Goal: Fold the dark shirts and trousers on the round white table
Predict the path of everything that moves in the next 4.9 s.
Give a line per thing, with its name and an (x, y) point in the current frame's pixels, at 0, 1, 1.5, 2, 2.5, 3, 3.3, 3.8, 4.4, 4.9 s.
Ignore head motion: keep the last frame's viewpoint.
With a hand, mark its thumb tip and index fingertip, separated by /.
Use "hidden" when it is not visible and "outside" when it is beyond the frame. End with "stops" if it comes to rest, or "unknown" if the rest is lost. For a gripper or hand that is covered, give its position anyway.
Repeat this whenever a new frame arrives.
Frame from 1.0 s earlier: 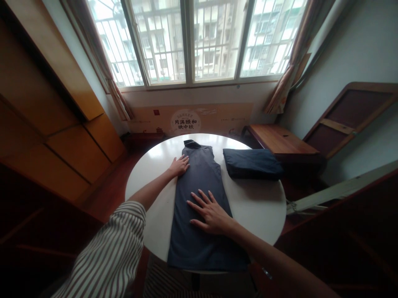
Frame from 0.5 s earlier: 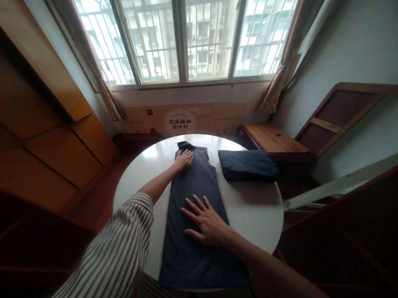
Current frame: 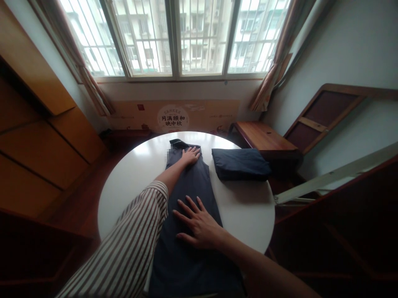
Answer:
dark navy polo shirt: (190, 194) (190, 194) (189, 203) (188, 206) (183, 222) (187, 176) (188, 176) (187, 177) (184, 178) (183, 174)
left hand: (200, 154)/(200, 149) (150, 286)/(165, 277) (148, 294)/(161, 283) outside/(155, 288) outside (162, 146)/(165, 151) (165, 146)/(167, 149) (180, 160)/(181, 154) (175, 158)/(169, 159) (178, 150)/(176, 150)

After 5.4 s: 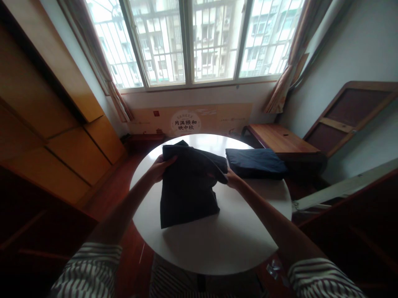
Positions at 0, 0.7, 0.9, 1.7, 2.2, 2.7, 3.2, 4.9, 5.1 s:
dark navy polo shirt: (189, 184) (196, 146) (201, 193) (200, 191) (200, 191) (201, 191) (201, 191) (197, 198) (200, 195)
left hand: (176, 157)/(179, 155) (179, 158)/(177, 151) (175, 222)/(184, 217) (207, 217)/(210, 213) (217, 213)/(219, 207) (219, 217)/(223, 209) (230, 219)/(232, 215) (185, 222)/(185, 224) (208, 225)/(207, 220)
right hand: (210, 174)/(206, 162) (222, 148)/(221, 150) (233, 213)/(224, 212) (218, 189)/(222, 196) (210, 166)/(213, 170) (211, 162)/(211, 164) (212, 183)/(213, 172) unknown

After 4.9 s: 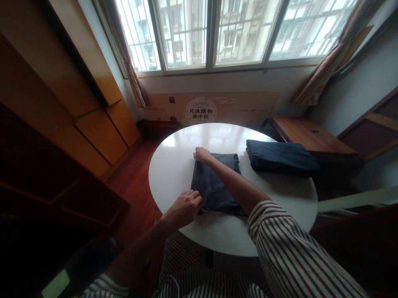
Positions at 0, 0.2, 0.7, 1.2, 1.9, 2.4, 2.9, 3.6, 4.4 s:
left hand: (202, 205)/(202, 207) (226, 212)/(224, 207) (240, 201)/(241, 201) (243, 207)/(244, 206) (241, 209)/(245, 207) (241, 207)/(246, 207) (242, 210)/(243, 213) (199, 179)/(196, 184) (247, 211)/(232, 201)

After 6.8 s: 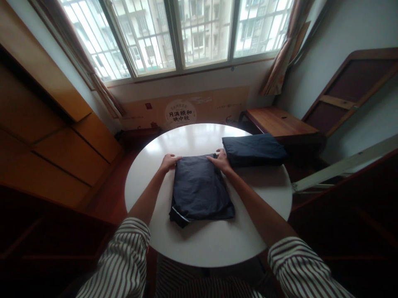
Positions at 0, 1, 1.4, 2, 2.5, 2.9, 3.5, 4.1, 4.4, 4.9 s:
dark navy polo shirt: (200, 188) (200, 187) (197, 184) (201, 205) (201, 203) (201, 201) (198, 202) (201, 206) (189, 149) (194, 193)
right hand: (207, 158)/(214, 153) (207, 152)/(207, 153) (213, 159)/(212, 153) (238, 212)/(226, 213) (224, 185)/(217, 180) (225, 183)/(218, 182) (198, 190)/(200, 178) (209, 190)/(207, 183) (213, 162)/(199, 159) (209, 192)/(203, 187)

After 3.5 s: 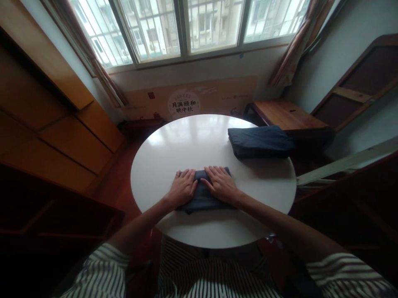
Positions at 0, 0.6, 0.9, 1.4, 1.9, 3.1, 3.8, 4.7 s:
dark navy polo shirt: (203, 190) (206, 194) (196, 138) (200, 182) (202, 180) (202, 179) (218, 163) (258, 139)
left hand: (196, 182)/(198, 172) (191, 180)/(189, 176) (183, 157)/(189, 150) (186, 182)/(189, 175) (183, 164)/(184, 164) (181, 177)/(170, 173) (201, 163)/(183, 147) (260, 131)/(261, 128)
right hand: (203, 179)/(204, 168) (214, 179)/(212, 173) (220, 151)/(206, 148) (214, 181)/(208, 176) (206, 166)/(210, 162) (217, 171)/(224, 167) (238, 157)/(238, 146) (263, 126)/(264, 122)

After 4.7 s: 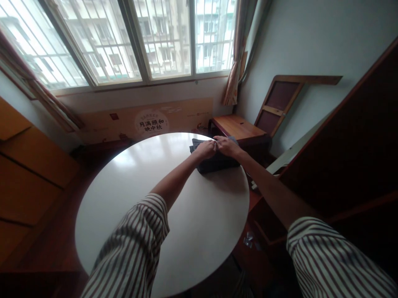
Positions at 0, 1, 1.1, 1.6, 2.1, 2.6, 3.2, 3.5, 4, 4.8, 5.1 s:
left hand: (214, 146)/(215, 143) (159, 175)/(158, 182) (153, 178)/(151, 187) (151, 181)/(144, 191) (156, 185)/(149, 194) (157, 184)/(158, 188) (157, 184)/(160, 185) (165, 195)/(159, 175) (166, 201)/(161, 176) (165, 194)/(162, 181) (151, 182)/(143, 189)
right hand: (216, 142)/(217, 138) (182, 175)/(181, 178) (176, 185)/(175, 188) (183, 181)/(183, 186) (182, 181)/(183, 185) (182, 182)/(184, 185) (182, 181)/(183, 186) (171, 194)/(172, 172) (173, 200)/(173, 173) (172, 198)/(173, 177) (172, 181)/(182, 188)

